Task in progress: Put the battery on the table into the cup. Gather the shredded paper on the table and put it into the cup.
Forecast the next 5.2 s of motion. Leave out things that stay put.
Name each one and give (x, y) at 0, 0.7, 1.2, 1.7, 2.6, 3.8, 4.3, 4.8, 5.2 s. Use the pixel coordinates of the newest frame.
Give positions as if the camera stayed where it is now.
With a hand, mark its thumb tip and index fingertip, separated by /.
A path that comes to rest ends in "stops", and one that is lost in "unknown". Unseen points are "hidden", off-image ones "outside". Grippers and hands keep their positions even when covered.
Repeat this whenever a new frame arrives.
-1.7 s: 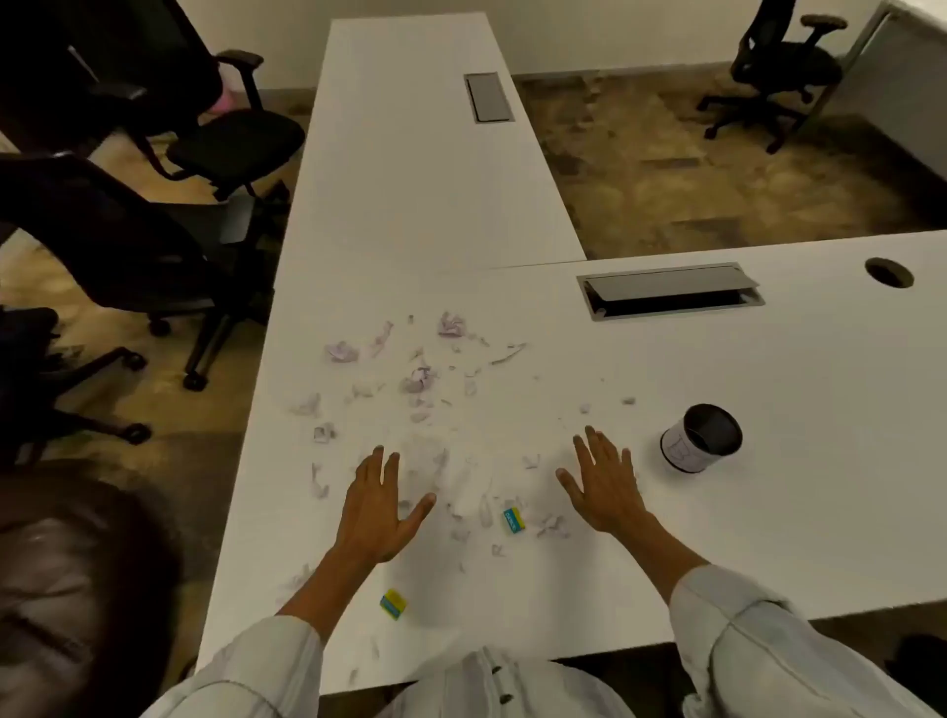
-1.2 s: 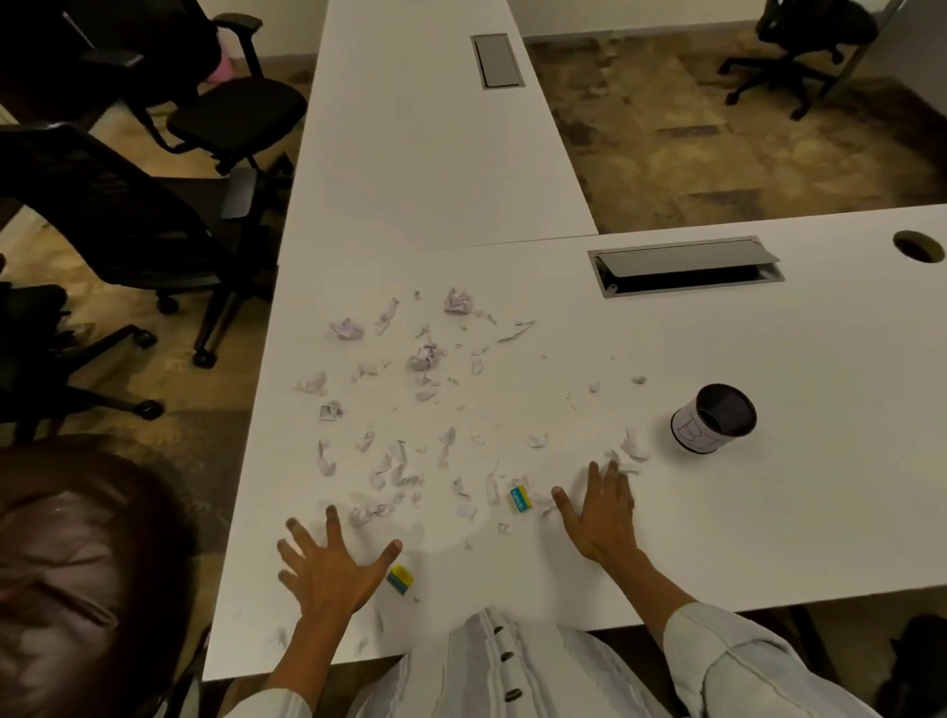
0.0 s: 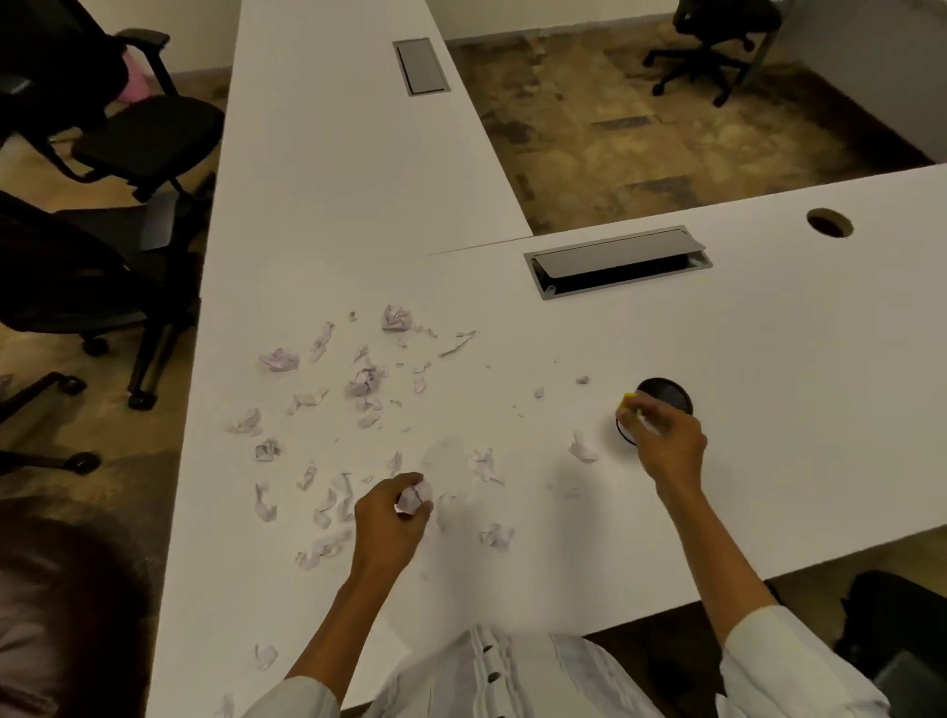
yellow and blue battery: (354, 626) (354, 626) (354, 626) (354, 626) (390, 571) hidden hidden hidden hidden
crumpled paper scrap: (410, 499) (655, 392) (662, 416) hidden hidden hidden hidden hidden hidden
left hand: (429, 506)/(420, 478) (673, 407)/(655, 361) (512, 515)/(463, 464) (379, 652)/(297, 594) (399, 586)/(389, 560) (563, 465)/(535, 429) (338, 615)/(283, 563) outside/(215, 664) (320, 671)/(274, 655)
right hand: (623, 412)/(626, 403) (725, 444)/(729, 430) (644, 510)/(647, 496) (495, 561)/(499, 509) (440, 549)/(437, 547) (642, 420)/(642, 411) (517, 506)/(522, 476) (384, 567)/(386, 526) (361, 650)/(359, 584)

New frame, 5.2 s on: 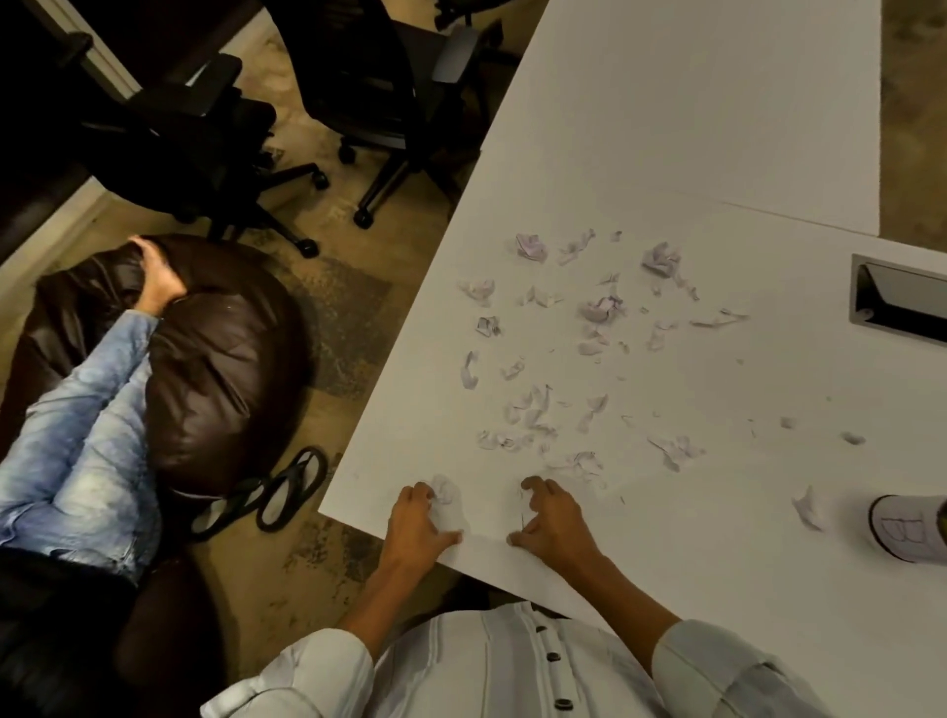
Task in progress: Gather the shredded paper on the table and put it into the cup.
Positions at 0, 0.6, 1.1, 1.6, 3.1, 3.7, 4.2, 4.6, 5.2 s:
shredded paper: (574, 352) (574, 352) (569, 384) (585, 363) (596, 352) (589, 352) (590, 353) (596, 370) (590, 409)
left hand: (466, 537)/(435, 498) (421, 491)/(354, 469) (554, 463)/(501, 427) (537, 394)/(478, 358) (583, 327)/(537, 283) (594, 258)/(560, 218) (626, 248)/(616, 210) (635, 337)/(644, 286) (597, 333)/(566, 276)
right hand: (505, 544)/(520, 489) (445, 505)/(445, 466) (693, 482)/(723, 463) (770, 514)/(822, 525) (692, 382)/(739, 364) (698, 319)/(744, 300) (654, 272)/(667, 238) (636, 336)/(647, 293) (693, 349)/(724, 318)

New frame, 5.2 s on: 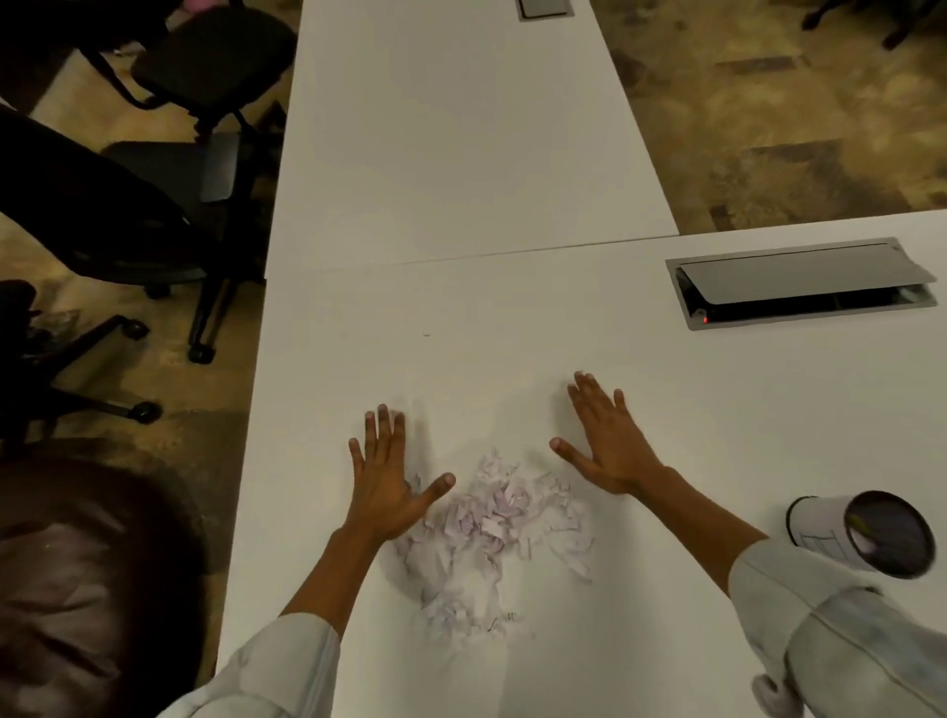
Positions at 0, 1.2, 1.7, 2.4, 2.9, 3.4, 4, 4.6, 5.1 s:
shredded paper: (485, 540) (480, 530) (469, 571) (489, 561) (491, 569) (497, 571) (638, 522) (884, 521) (936, 527)
left hand: (449, 474)/(396, 411) (450, 532)/(384, 493) (498, 607)/(426, 521) (497, 689)/(419, 575) (506, 634)/(473, 506) (488, 567)/(486, 547) (604, 522)/(607, 502) (904, 543)/(887, 499) outside/(940, 502)
right hand: (557, 438)/(576, 384) (404, 367)/(420, 330) (463, 510)/(473, 465) (539, 588)/(589, 508) (479, 581)/(498, 494) (509, 560)/(501, 533) (671, 551)/(674, 519) (890, 546)/(886, 502) outside

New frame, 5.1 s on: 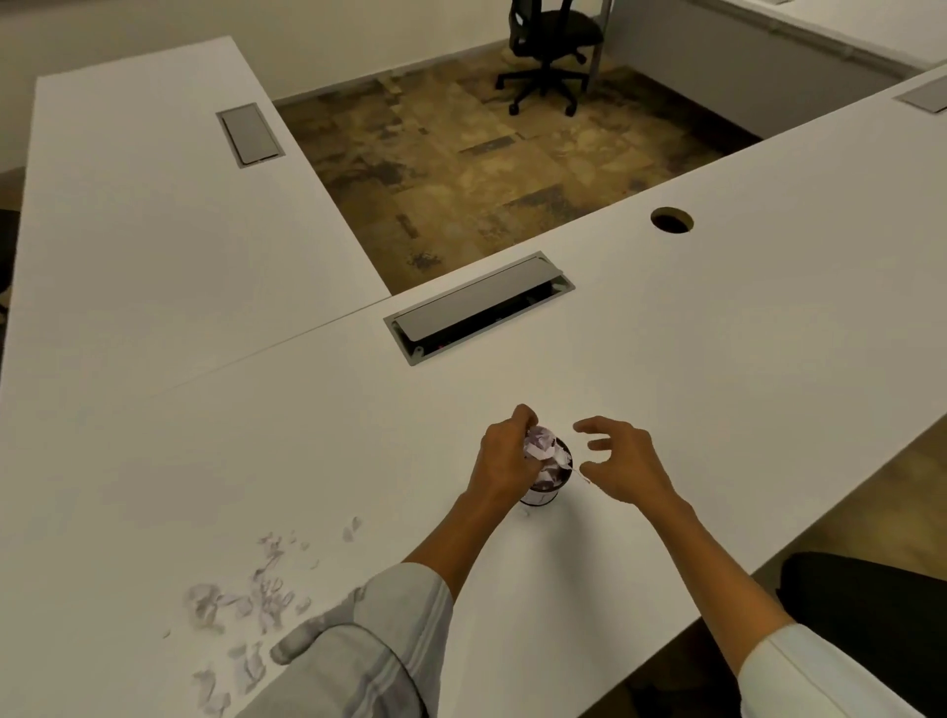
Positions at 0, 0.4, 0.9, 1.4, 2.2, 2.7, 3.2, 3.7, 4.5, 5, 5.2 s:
shredded paper: (543, 447) (544, 455) (527, 461) (540, 465) (540, 465) (288, 619) (303, 623) (262, 649) (277, 673) (285, 696) (292, 695)
left hand: (549, 457)/(534, 429) (564, 474)/(547, 416) (473, 501)/(446, 439) (398, 572)/(367, 516) (332, 707)/(212, 665) (351, 709)/(240, 648) outside/(217, 651) (246, 702)/(163, 646) outside/(228, 633) outside/(272, 655) outside/(274, 687)
right hand: (584, 470)/(576, 429) (556, 462)/(557, 445) (535, 476)/(531, 470) (575, 527)/(588, 511) (428, 513)/(446, 468) (376, 543)/(420, 497) (388, 572)/(428, 522) (275, 606)/(309, 533) (285, 643)/(280, 584) (298, 708)/(265, 653) (328, 680)/(306, 670)

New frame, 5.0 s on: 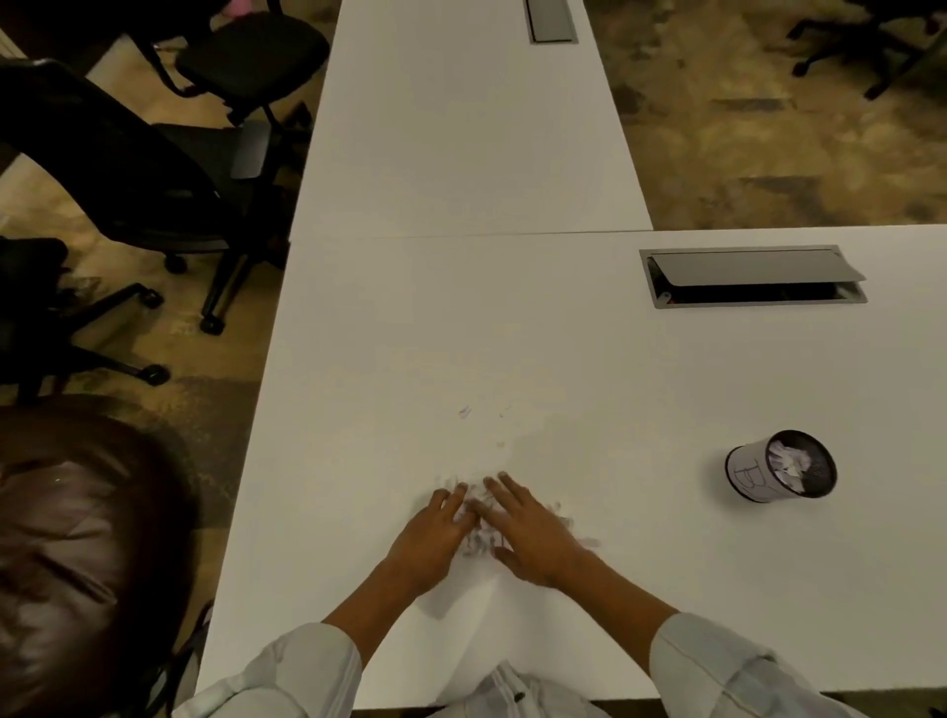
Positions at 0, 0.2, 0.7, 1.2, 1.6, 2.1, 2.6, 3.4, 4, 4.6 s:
shredded paper: (481, 530) (484, 532) (608, 480) (805, 451) (826, 468) (829, 467) (577, 541) (510, 572) (792, 474) (810, 463)
left hand: (455, 537)/(478, 494) (463, 537)/(470, 518) (523, 461)/(533, 458) (750, 441)/(759, 437) (812, 455)/(820, 452) (816, 501)/(817, 413) (584, 583)/(555, 467) (474, 597)/(500, 548) (531, 629)/(547, 544) (514, 583)/(536, 574)
right hand: (491, 545)/(476, 490) (517, 538)/(495, 520) (617, 486)/(604, 472) (817, 450)/(812, 437) (870, 474)/(862, 438) (858, 519)/(860, 501) (589, 586)/(635, 519) (541, 570)/(520, 550) (764, 481)/(758, 474) (838, 461)/(849, 438)

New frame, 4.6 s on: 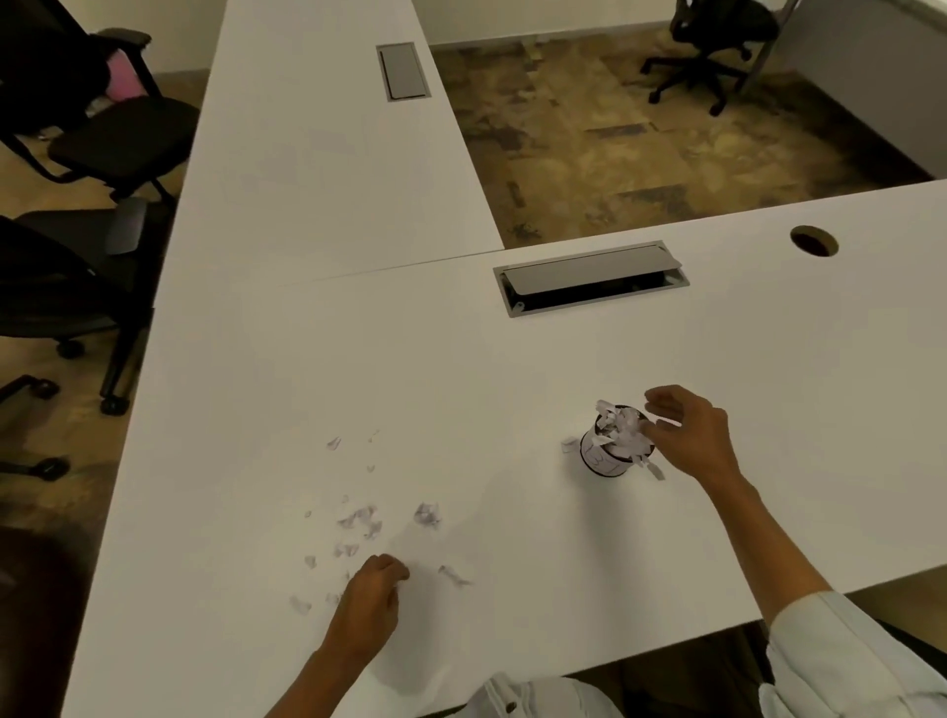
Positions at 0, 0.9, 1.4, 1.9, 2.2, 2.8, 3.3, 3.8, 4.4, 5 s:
left hand: (383, 602)/(404, 588) (521, 497)/(531, 502) (639, 435)/(638, 431) (521, 413)/(526, 393) (473, 438)/(479, 419) (442, 467)/(446, 447) (426, 477)/(429, 458) (409, 488)/(411, 468) (356, 528)/(353, 506) (365, 634)/(292, 560)
right hand: (641, 425)/(647, 402) (659, 526)/(665, 522) (697, 555)/(705, 549) (586, 446)/(601, 426) (596, 435)/(599, 437) (639, 461)/(658, 441) (617, 430)/(615, 435) (585, 452)/(603, 436) (548, 457)/(542, 441) (468, 509)/(496, 466)

